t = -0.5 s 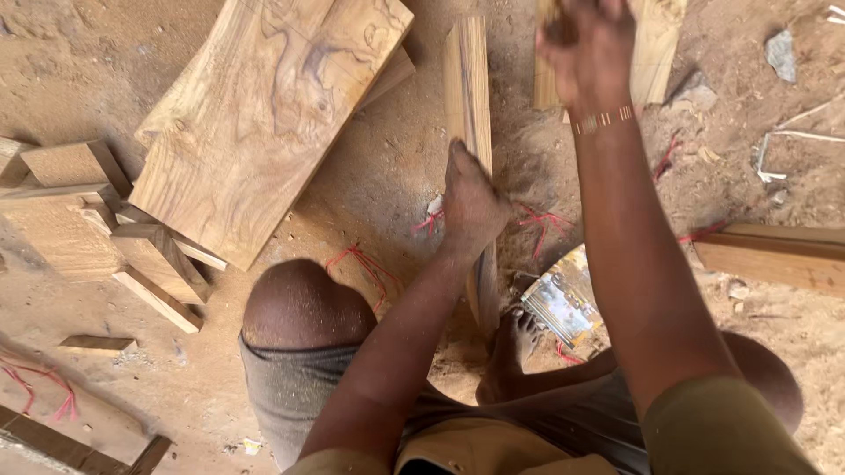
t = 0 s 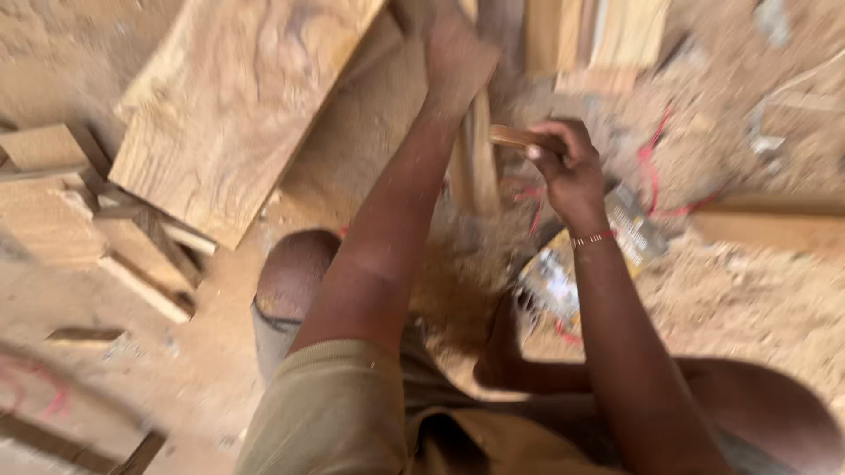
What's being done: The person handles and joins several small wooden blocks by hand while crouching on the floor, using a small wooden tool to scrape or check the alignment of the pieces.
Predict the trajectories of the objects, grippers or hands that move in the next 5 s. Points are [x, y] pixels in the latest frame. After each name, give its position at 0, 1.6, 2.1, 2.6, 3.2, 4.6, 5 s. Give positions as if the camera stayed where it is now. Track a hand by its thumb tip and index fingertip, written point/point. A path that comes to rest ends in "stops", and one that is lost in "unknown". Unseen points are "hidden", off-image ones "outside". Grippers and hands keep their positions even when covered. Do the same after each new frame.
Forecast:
wooden board: [473, 116] hidden hidden hidden [662, 104] [461, 167] [465, 157]
small wooden scraping block: [526, 139] [488, 104] [495, 84] [532, 199] hidden [458, 130] [458, 97]
right hand: [527, 146]/[531, 132] [475, 117]/[488, 105] [466, 98]/[489, 89] [521, 202]/[541, 192] [623, 48]/[581, 56] [445, 126]/[465, 112] [443, 90]/[464, 81]

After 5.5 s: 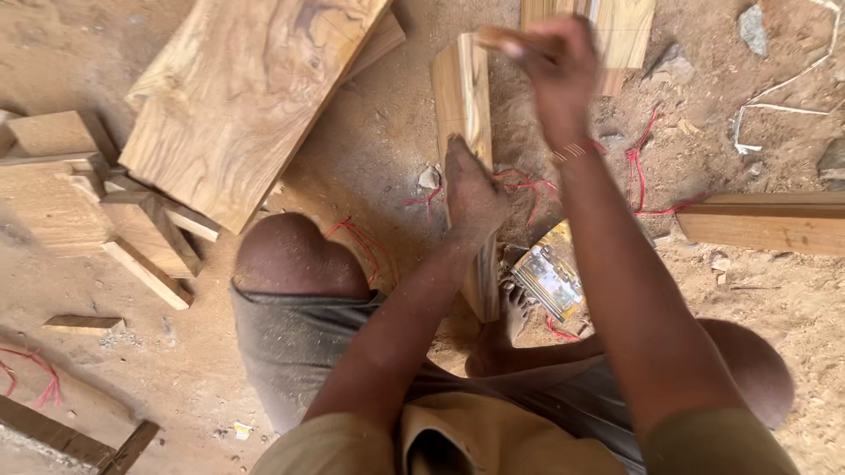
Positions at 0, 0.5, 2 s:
wooden board: [475, 165] [476, 128] [474, 132]
small wooden scraping block: [518, 42] [503, 177] [485, 169]
left hand: [489, 187]/[452, 141] [481, 64]/[450, 29] [485, 56]/[482, 54]
right hand: [504, 56]/[531, 50] [496, 187]/[515, 172] [468, 161]/[490, 157]

